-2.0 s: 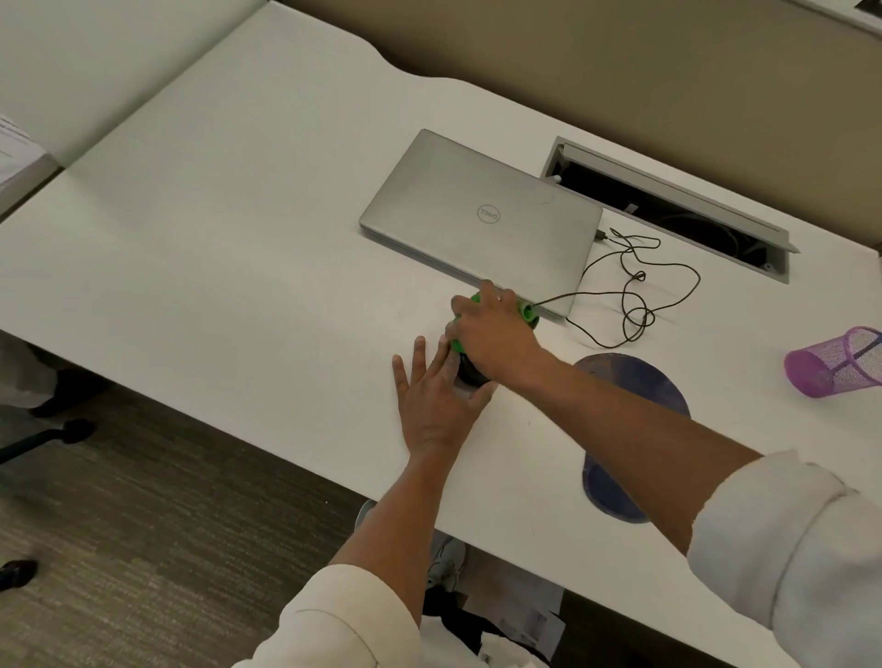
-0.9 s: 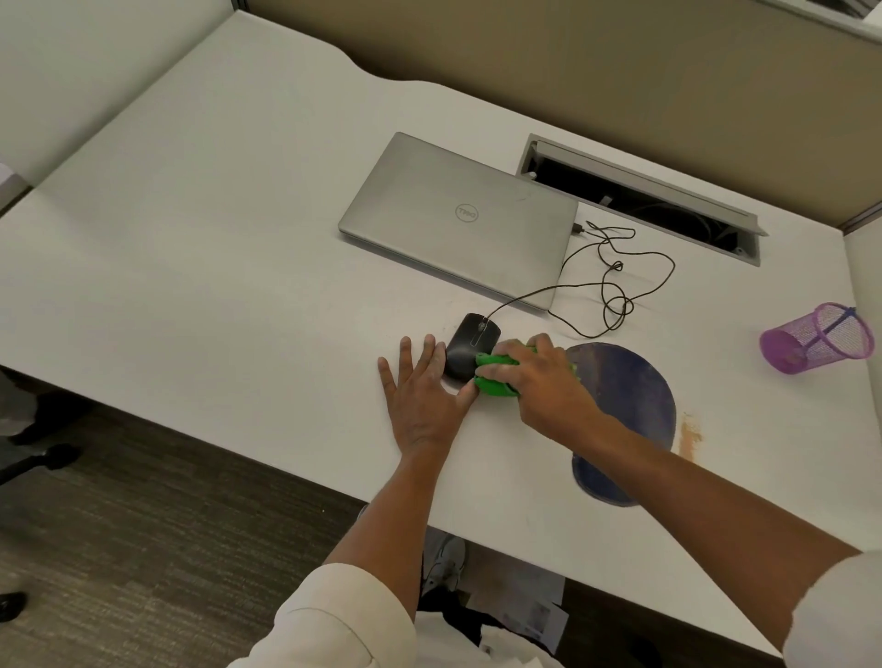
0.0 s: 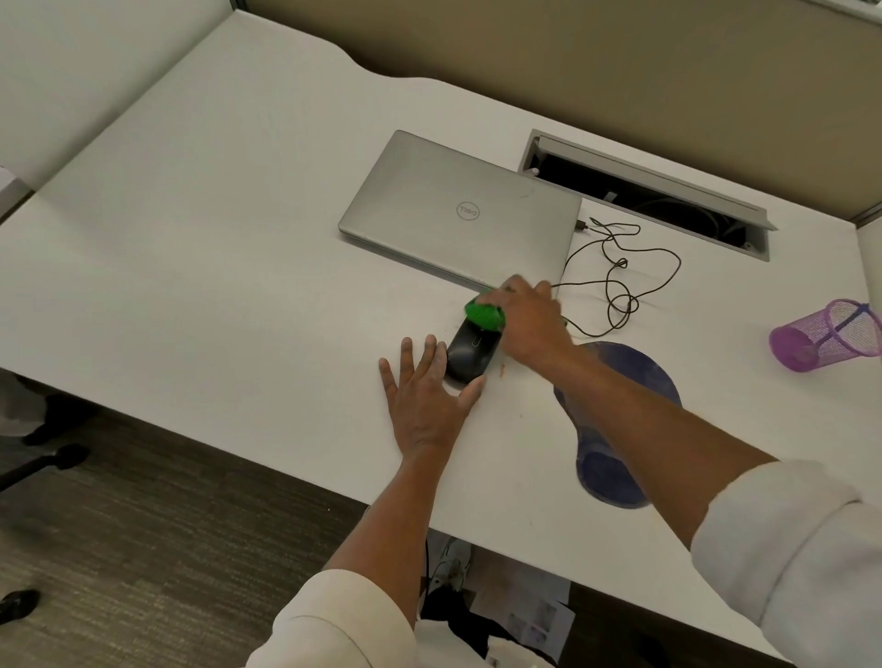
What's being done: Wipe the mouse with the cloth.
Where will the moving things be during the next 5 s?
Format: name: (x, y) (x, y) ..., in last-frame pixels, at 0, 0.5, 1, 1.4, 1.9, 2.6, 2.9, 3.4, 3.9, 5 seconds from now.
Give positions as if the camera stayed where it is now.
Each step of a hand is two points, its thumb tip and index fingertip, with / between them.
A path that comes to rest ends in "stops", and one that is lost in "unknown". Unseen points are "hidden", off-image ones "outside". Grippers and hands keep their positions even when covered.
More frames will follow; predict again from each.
green cloth: (485, 315) (507, 308) (488, 321) (493, 318) (506, 336) (503, 345) (498, 347) (474, 306) (473, 328) (471, 371)
right hand: (511, 332)/(480, 295) (534, 329)/(500, 292) (508, 345)/(476, 316) (490, 340)/(482, 321) (489, 320)/(491, 332) (492, 325)/(489, 324) (487, 329)/(485, 330) (470, 325)/(472, 291) (481, 353)/(472, 303) (493, 387)/(467, 347)

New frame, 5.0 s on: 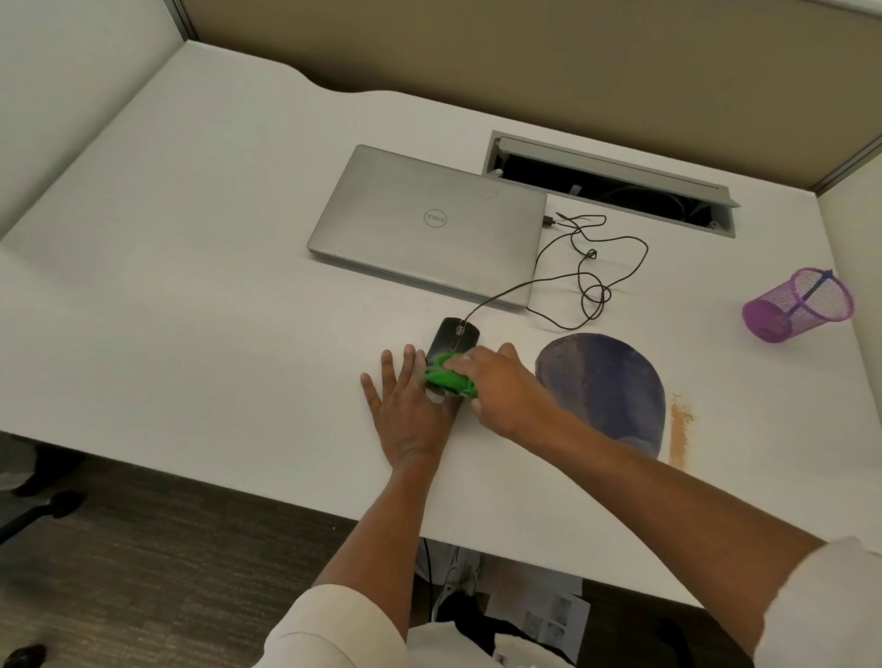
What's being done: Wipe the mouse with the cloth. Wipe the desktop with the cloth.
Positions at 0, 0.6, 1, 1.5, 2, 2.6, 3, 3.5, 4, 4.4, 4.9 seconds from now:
green cloth: (451, 377) (441, 385) (521, 330) (499, 321) (463, 365) (463, 370) (479, 360) (487, 480) (675, 580) (725, 417) (691, 387)
black wired mouse: (452, 344) (452, 344) (452, 344) (448, 322) (415, 302) (412, 329) (404, 338) stops
left hand: (456, 382)/(413, 349) (445, 387)/(418, 351) (469, 383)/(410, 341) (456, 342)/(426, 328) (428, 320)/(396, 311) (429, 346)/(392, 328) (416, 423)/(419, 384) (420, 432)/(423, 391) (484, 451)/(477, 406) stops
right hand: (474, 391)/(445, 354) (462, 396)/(434, 365) (538, 352)/(531, 312) (517, 335)/(498, 306) (486, 382)/(455, 356) (487, 392)/(461, 356) (502, 375)/(477, 344) (515, 523)/(485, 481) (707, 637)/(687, 567) (739, 450)/(739, 404) (711, 418)/(693, 380)

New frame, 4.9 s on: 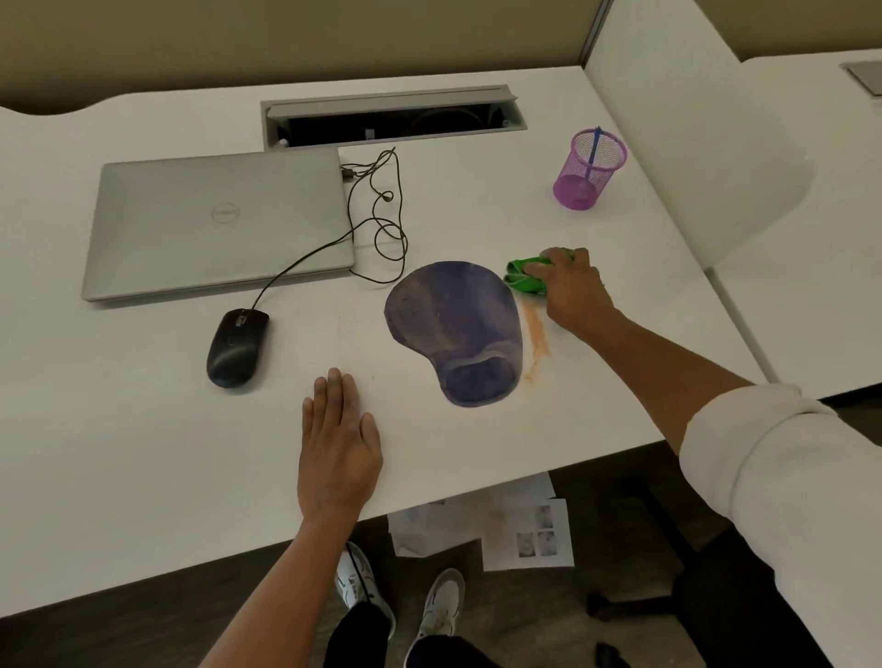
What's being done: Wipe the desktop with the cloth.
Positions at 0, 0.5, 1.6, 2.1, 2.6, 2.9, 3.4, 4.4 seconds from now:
green cloth: (529, 275) (563, 365) (540, 359) (539, 334) (554, 398) (565, 418) (575, 418) (601, 410)
left hand: (361, 414)/(336, 375) (361, 416)/(336, 377) (364, 417)/(337, 377) (364, 418)/(339, 379) (390, 423)/(360, 378) stops
right hand: (554, 295)/(530, 269) (603, 379)/(561, 358) (569, 388)/(545, 355) (570, 353)/(542, 319) (583, 424)/(557, 384) (596, 445)/(564, 414) (613, 447)/(580, 412) (642, 437)/(601, 398)

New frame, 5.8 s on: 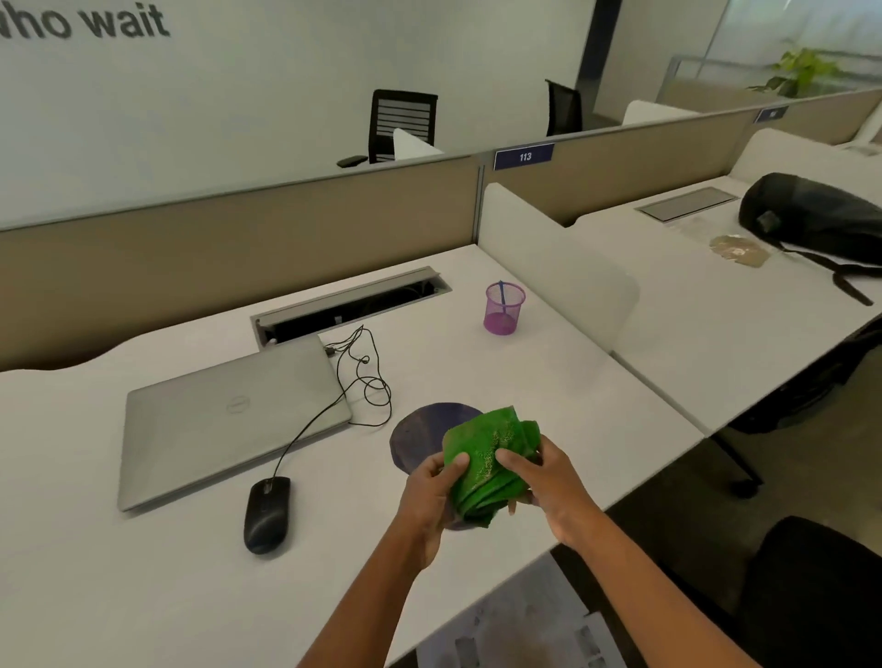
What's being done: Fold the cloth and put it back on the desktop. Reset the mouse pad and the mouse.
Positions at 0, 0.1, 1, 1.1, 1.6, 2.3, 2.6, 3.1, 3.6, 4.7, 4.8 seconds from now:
green cloth: (489, 461) (497, 448) (533, 364) stops
dark blue mouse pad: (427, 439) (427, 439) (427, 439) (427, 439) (427, 439) (452, 460) (453, 445) (444, 398) (446, 387) stops
left hand: (472, 457)/(469, 459) (481, 447)/(474, 447) (517, 366)/(498, 359) (518, 364)/(498, 358) (485, 373)/(468, 363) (462, 526)/(429, 473) (463, 497)/(439, 456) (461, 440)/(434, 410) (453, 441)/(422, 404) (223, 557)/(186, 533) (223, 558)/(184, 534)
right hand: (498, 449)/(504, 438) (503, 440)/(512, 429) (547, 356)/(553, 345) (549, 359)/(554, 344) (563, 364)/(572, 339) (481, 515)/(470, 466) (478, 494)/(467, 456) (479, 441)/(461, 406) (470, 425)/(457, 394) (239, 543)/(254, 489) (253, 539)/(256, 487)

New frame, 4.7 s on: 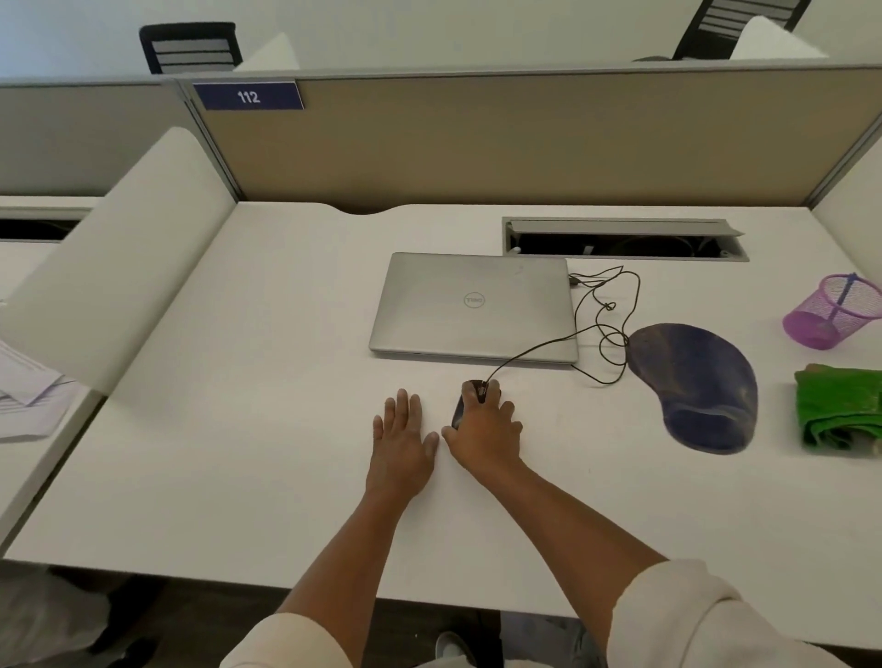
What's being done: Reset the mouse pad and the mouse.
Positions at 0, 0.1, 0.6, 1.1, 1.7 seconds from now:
black wired mouse: (471, 401) (472, 400) (540, 409) (693, 369) (698, 357)
left hand: (429, 430)/(408, 394) (429, 430)/(407, 394) (439, 426)/(414, 393) (493, 419)/(467, 387) (497, 419)/(468, 388)
right hand: (446, 427)/(470, 387) (457, 430)/(472, 386) (536, 442)/(539, 394) (682, 394)/(697, 349) (691, 376)/(701, 339)

